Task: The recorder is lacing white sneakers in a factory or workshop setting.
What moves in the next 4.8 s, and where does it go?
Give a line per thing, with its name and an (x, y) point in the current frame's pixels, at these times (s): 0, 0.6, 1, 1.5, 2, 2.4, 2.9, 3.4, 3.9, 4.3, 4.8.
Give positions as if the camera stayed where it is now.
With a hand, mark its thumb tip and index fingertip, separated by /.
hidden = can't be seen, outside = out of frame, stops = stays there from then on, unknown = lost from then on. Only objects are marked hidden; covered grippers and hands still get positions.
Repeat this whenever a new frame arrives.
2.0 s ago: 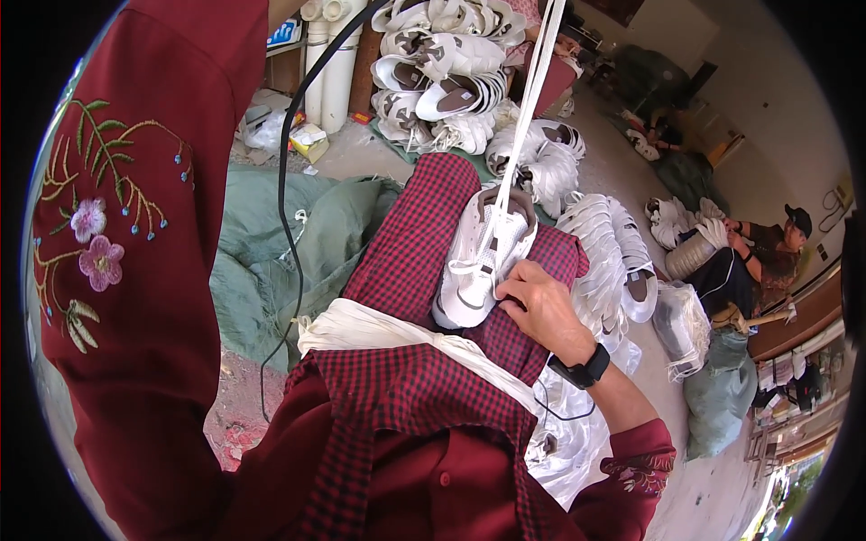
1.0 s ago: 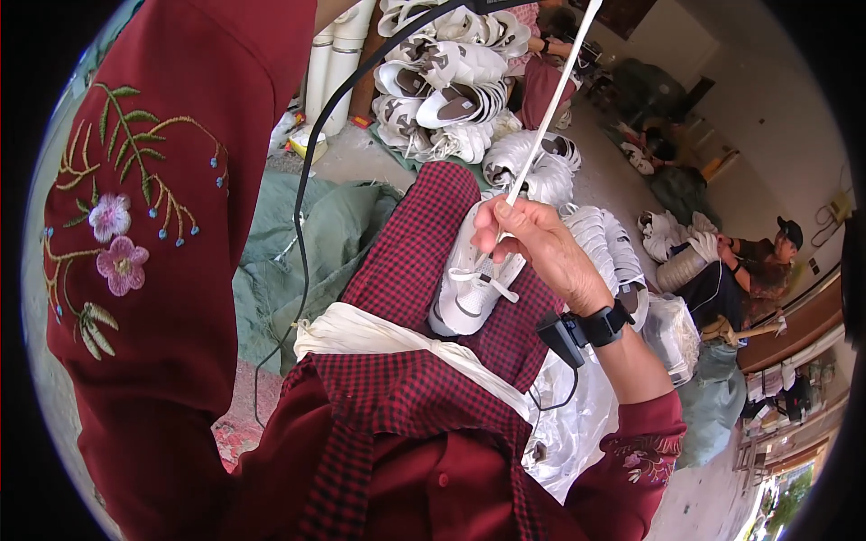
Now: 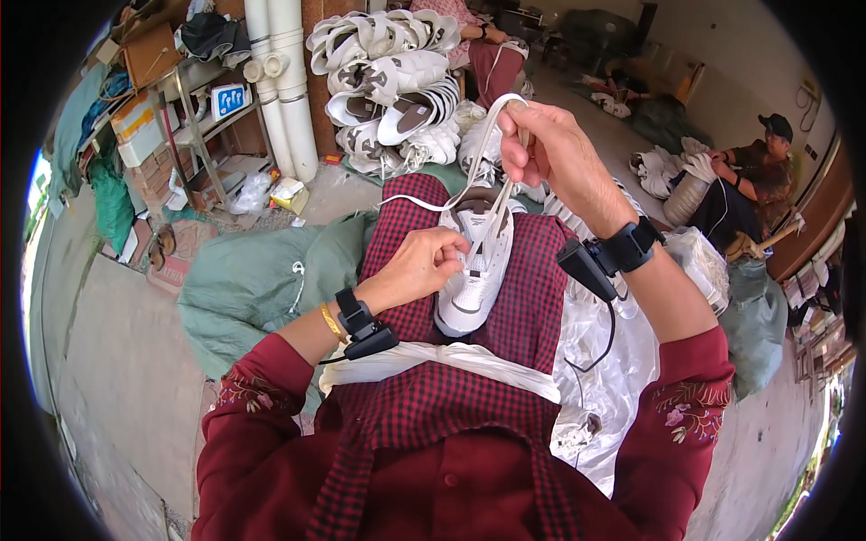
white sneaker upper with brown collar: (476, 268) (470, 293) (472, 279) (471, 261) stops
flat white shoelace: (490, 176) (475, 166) (463, 156) (527, 167) (474, 258) (476, 265) (476, 266) (443, 254) (468, 262) (483, 272) (466, 266)
left hand: (461, 263)/(463, 253) (482, 263)/(474, 252) (484, 267)/(485, 248) (355, 176)/(373, 185) (341, 221)/(330, 213) (441, 262)/(439, 250) (295, 218)/(296, 213) (296, 208)/(296, 203) (241, 203)/(240, 201) (106, 201)/(106, 191) (278, 185)/(284, 168)
right hand: (512, 103)/(508, 140) (529, 76)/(515, 154) (519, 59)/(515, 143) (688, 114)/(670, 124) (576, 243)/(564, 229) (511, 273)/(517, 266) (624, 315)/(624, 307) (506, 279)/(501, 264) (637, 260)/(631, 254) (786, 289)/(784, 285) (600, 263)/(599, 259)

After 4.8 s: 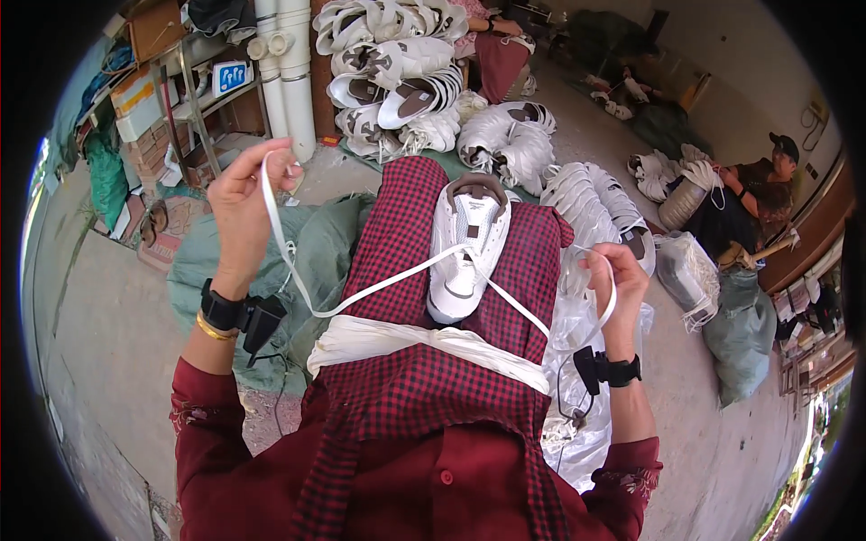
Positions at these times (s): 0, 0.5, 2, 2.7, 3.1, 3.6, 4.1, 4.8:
white sneaker upper with brown collar: (467, 248) (467, 248) (461, 259) (463, 259) (465, 260) (460, 278) (462, 269) (458, 267)
flat white shoelace: (463, 250) (467, 253) (457, 259) (452, 251) (465, 256) (492, 273) (475, 263) (466, 258)
left hand: (277, 158)/(284, 142) (445, 242)/(448, 237) (433, 241)/(435, 240) (455, 226)/(448, 225) (482, 204)/(484, 206) (490, 242)/(491, 237) (494, 229)/(487, 223) (496, 200)/(490, 211)
right hand: (596, 257)/(594, 253) (501, 259)/(505, 256) (494, 255)/(492, 250) (474, 201)/(466, 210) (500, 198)/(484, 209) (494, 219)/(477, 200) (486, 227)/(478, 204) (483, 255)/(474, 225)

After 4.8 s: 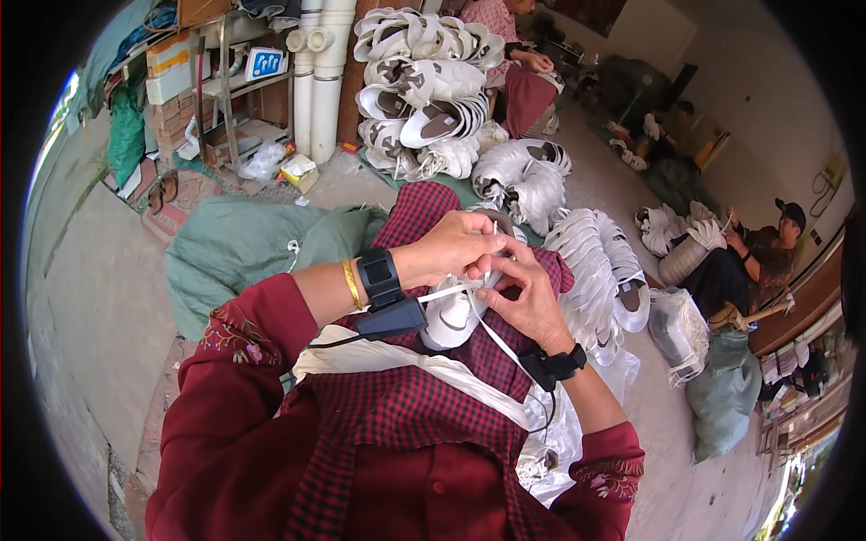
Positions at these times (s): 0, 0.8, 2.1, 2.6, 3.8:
white sneaker upper with brown collar: (457, 298) (467, 279) stops
left hand: (505, 237)/(498, 248) (437, 286)/(440, 268) (435, 264)/(442, 258) (450, 278)/(447, 287) (449, 256)/(429, 257)
right hand: (484, 290)/(479, 259) (549, 288)/(544, 270) (501, 290)/(506, 279) (497, 289)/(500, 286) (497, 281)/(508, 281)

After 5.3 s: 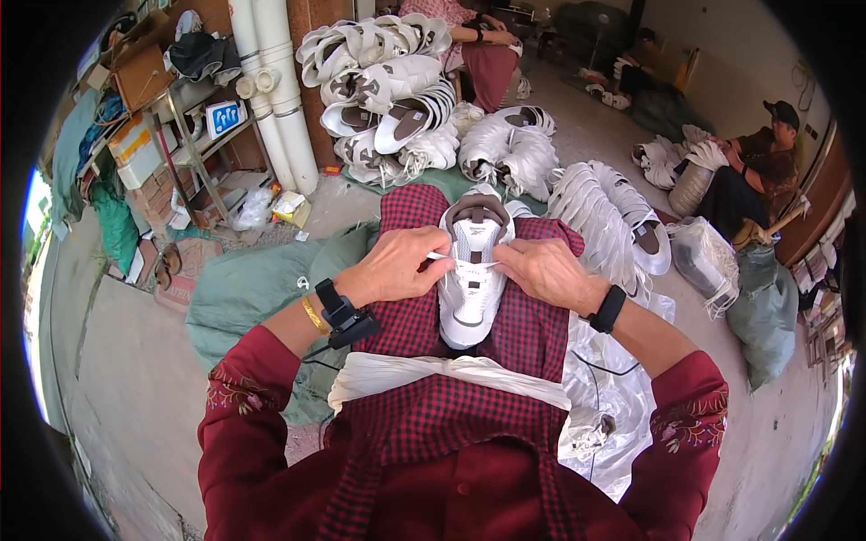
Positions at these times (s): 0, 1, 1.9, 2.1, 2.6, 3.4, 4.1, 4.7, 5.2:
white sneaker upper with brown collar: (472, 270) (472, 270) (472, 270) (472, 270) (472, 274) (464, 290) (468, 276) stops
flat white shoelace: (474, 265) (444, 277) (464, 275) (456, 280) (457, 286) (442, 300) (469, 273) stops
left hand: (447, 264)/(439, 253) (112, 254)/(110, 231) (444, 262)/(450, 257) (447, 263)/(450, 257) (450, 265)/(453, 257) (441, 263)/(459, 248) (452, 245)/(462, 239) (471, 231)/(475, 245) (460, 260)/(462, 255)
right hand: (506, 267)/(508, 253) (788, 261)/(790, 250) (510, 263)/(517, 264) (509, 265)/(513, 263) (507, 264)/(508, 255) (473, 257)/(472, 244) (552, 219)/(558, 219) (498, 228)/(495, 213) (478, 238)/(477, 218)

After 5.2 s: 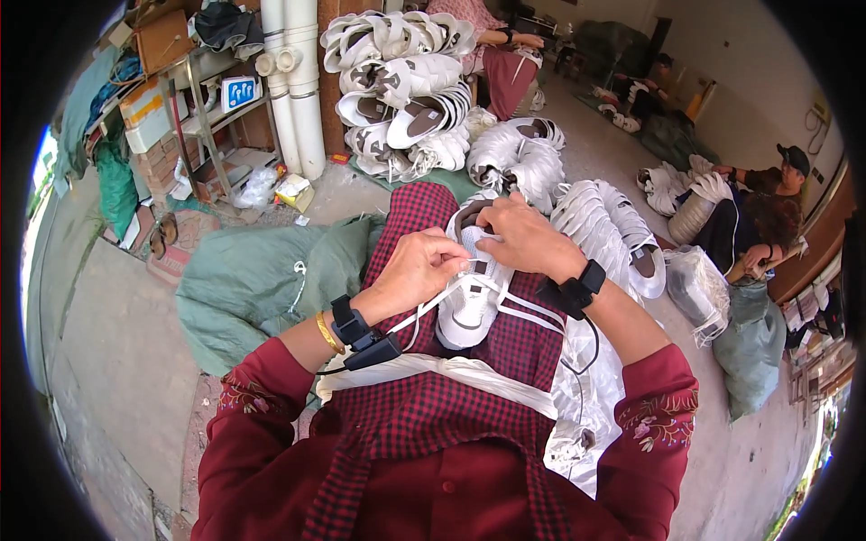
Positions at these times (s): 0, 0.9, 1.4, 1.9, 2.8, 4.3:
flat white shoelace: (474, 279) (491, 291) (493, 294) (473, 279) (513, 273) (499, 294)
left hand: (464, 263)/(467, 257) (475, 266)/(472, 262) (470, 266)/(468, 255) (478, 266)/(500, 218) (484, 261)/(480, 260) (482, 272)/(488, 261)
right hand: (484, 242)/(485, 223) (471, 239)/(481, 234) (471, 238)/(478, 231) (502, 271)/(508, 248) (560, 251)/(567, 248) (508, 276)/(513, 270)

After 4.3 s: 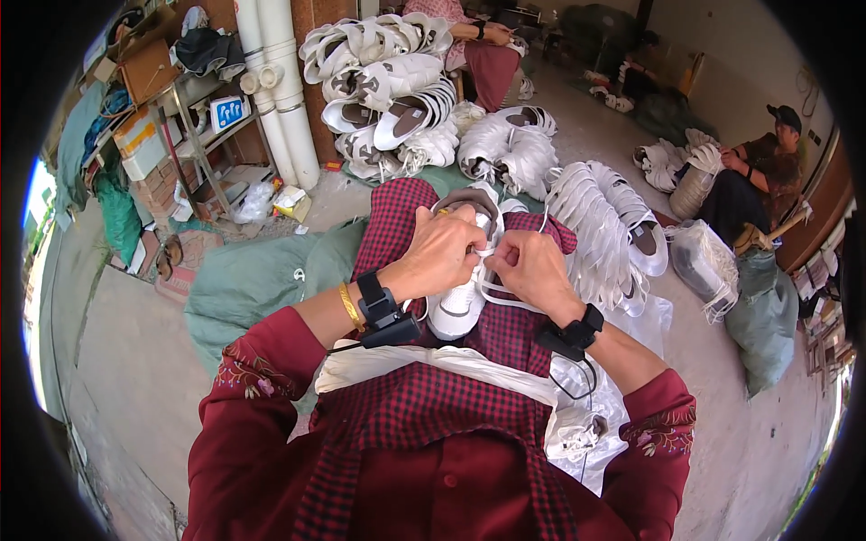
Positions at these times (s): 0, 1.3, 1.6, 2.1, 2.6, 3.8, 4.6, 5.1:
white sneaker upper with brown collar: (463, 281) (460, 279) (460, 266) (453, 266) (463, 272) (464, 275) (453, 276) (456, 274)
flat white shoelace: (487, 281) (488, 279) (470, 264) (455, 263) (490, 267) (451, 275) (445, 283) (448, 285)
left hand: (469, 261)/(474, 250) (479, 258)/(477, 252) (425, 208)/(420, 209) (443, 221)/(446, 210) (469, 273)/(470, 264) (455, 244)/(488, 205) (451, 249)/(448, 236) (443, 252)/(436, 248)
right hand: (495, 263)/(500, 256) (499, 268)/(502, 246) (506, 259)/(498, 244) (460, 206)/(458, 214) (496, 238)/(490, 238) (478, 259)/(480, 252) stops

